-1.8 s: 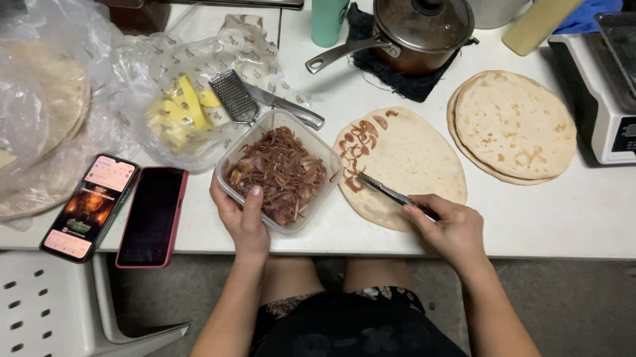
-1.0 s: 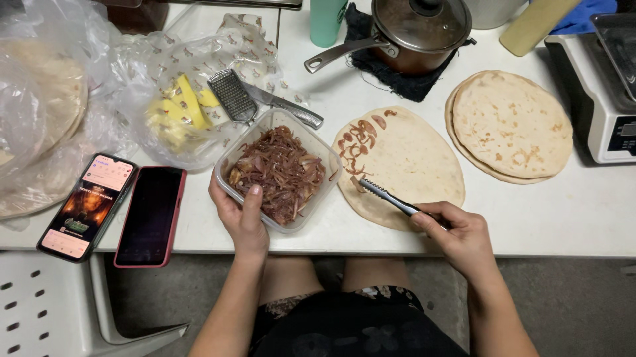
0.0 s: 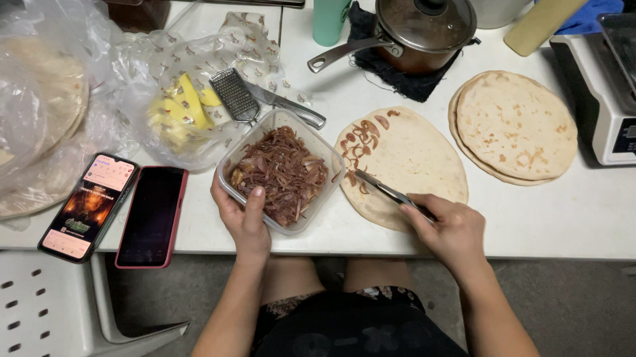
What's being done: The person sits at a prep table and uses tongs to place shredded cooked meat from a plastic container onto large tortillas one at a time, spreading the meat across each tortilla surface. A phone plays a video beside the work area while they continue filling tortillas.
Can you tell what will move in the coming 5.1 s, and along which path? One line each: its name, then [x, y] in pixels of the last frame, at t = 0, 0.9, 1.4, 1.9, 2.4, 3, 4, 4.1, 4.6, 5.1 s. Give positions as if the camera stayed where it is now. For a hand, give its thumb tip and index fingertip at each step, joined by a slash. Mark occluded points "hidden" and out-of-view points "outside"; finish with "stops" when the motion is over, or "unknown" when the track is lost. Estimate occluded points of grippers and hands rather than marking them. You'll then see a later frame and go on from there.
clear plastic container of shredded meat: [280, 172] [247, 147] [222, 155] [215, 164] [186, 158] [211, 166] [224, 173] [220, 172] [211, 171] [219, 168]
metal tongs: [392, 193] [354, 171] [359, 192] [350, 192] [335, 186] [347, 179] [300, 182] [293, 175] [284, 162] [357, 164]
left hand: [259, 190]/[228, 162] [221, 163]/[192, 137] [195, 174]/[166, 145] [188, 183]/[157, 153] [153, 177]/[123, 146] [182, 183]/[154, 156] [208, 190]/[174, 159] [204, 192]/[170, 157] [193, 189]/[157, 153] [193, 185]/[163, 155]
right hand: [404, 206]/[413, 199] [365, 183]/[375, 177] [370, 210]/[382, 202] [361, 208]/[372, 200] [345, 203]/[358, 196] [354, 191]/[367, 186] [312, 196]/[322, 185] [301, 188]/[315, 177] [294, 176]/[304, 168] [369, 177]/[375, 171]

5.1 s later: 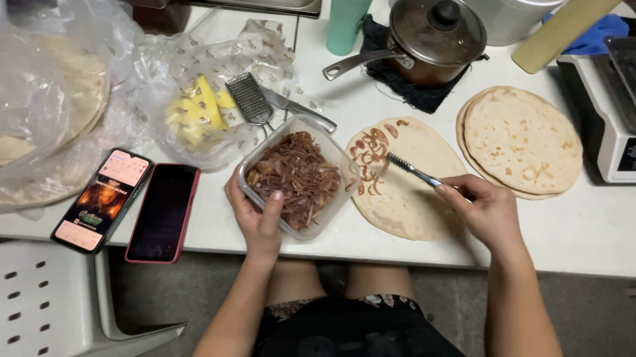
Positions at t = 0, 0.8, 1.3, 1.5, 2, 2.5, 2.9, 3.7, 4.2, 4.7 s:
clear plastic container of shredded meat: [299, 178] [302, 178] [306, 180] [309, 182] stops
metal tongs: [425, 178] [423, 183] [419, 180] [376, 182] [396, 172] [448, 148] [448, 156] [445, 149] [420, 157] [369, 171]
left hand: [278, 193]/[245, 164] [282, 193]/[252, 165] [288, 196]/[253, 164] [296, 200]/[260, 166] [294, 202]/[259, 171] [288, 201]/[256, 173] [289, 201]/[258, 172] [288, 200]/[256, 172] [294, 201]/[259, 169] [295, 202]/[260, 168]
right hand: [440, 190]/[443, 185] [436, 195]/[440, 188] [433, 191]/[436, 179] [391, 197]/[398, 182] [414, 185]/[416, 175] [456, 159]/[463, 159] [454, 167]/[463, 169] [449, 160]/[460, 158] [437, 172]/[439, 166] [383, 183]/[388, 175]

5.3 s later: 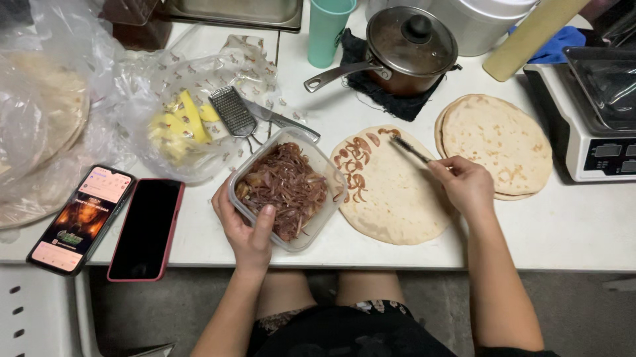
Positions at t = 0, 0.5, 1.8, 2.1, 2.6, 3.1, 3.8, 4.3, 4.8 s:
metal tongs: [419, 155] [421, 154] [416, 153] [427, 152] [418, 150] [421, 147] [416, 157] [422, 153] [356, 178]
right hand: [432, 164]/[437, 168] [429, 164]/[437, 167] [436, 170]/[440, 166] [436, 165]/[447, 164] [423, 161]/[435, 159] [425, 159]/[436, 158] [422, 168]/[433, 166] [430, 164]/[440, 163] [368, 192]/[376, 183]

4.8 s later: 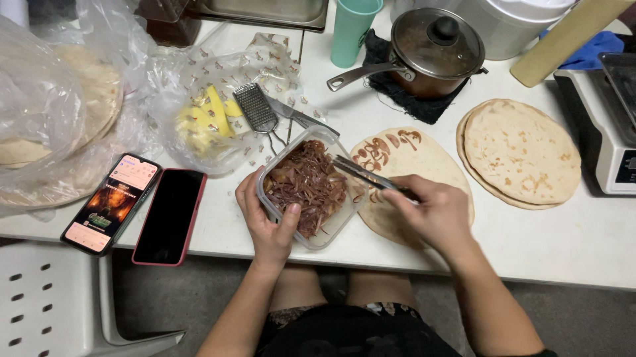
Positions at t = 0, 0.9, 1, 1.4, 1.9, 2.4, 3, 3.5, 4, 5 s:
metal tongs: [375, 179] [452, 157] [451, 159] [446, 165] [463, 171] [451, 165] [455, 157] [366, 179] [380, 174] [455, 163]
right hand: [386, 194]/[395, 185] [467, 172]/[469, 171] [463, 171]/[465, 171] [453, 176]/[461, 178] [470, 183]/[482, 186] [458, 175]/[469, 175] [465, 172]/[473, 170] [371, 192]/[382, 184] [399, 189]/[402, 182] [463, 172]/[469, 181]

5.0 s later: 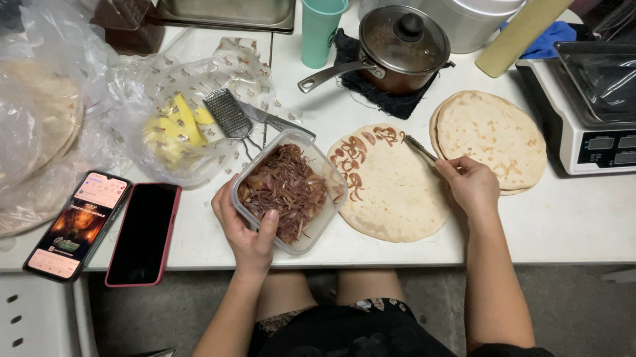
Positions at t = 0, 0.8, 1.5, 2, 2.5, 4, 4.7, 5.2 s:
metal tongs: [430, 156] [429, 149] [354, 185] [349, 186] [434, 162] [436, 177] [437, 165] [440, 164]
right hand: [439, 164]/[445, 172] [435, 157]/[444, 160] [364, 196]/[373, 188] [361, 197]/[370, 190] [449, 177]/[451, 177] [442, 192]/[454, 187] [447, 176]/[452, 177] [448, 174]/[453, 175]

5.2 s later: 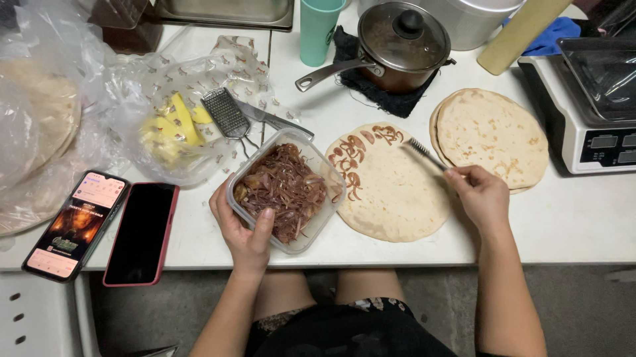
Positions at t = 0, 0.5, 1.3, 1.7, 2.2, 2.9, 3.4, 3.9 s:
metal tongs: [438, 164] [432, 157] [415, 155] [345, 183] [418, 159] [432, 156] [429, 157] [428, 161]
right hand: [447, 174]/[451, 174] [439, 165]/[445, 172] [432, 172]/[432, 170] [355, 195]/[365, 186] [439, 177]/[439, 175] [444, 167]/[449, 172] [436, 167]/[444, 171] [438, 167]/[445, 171]

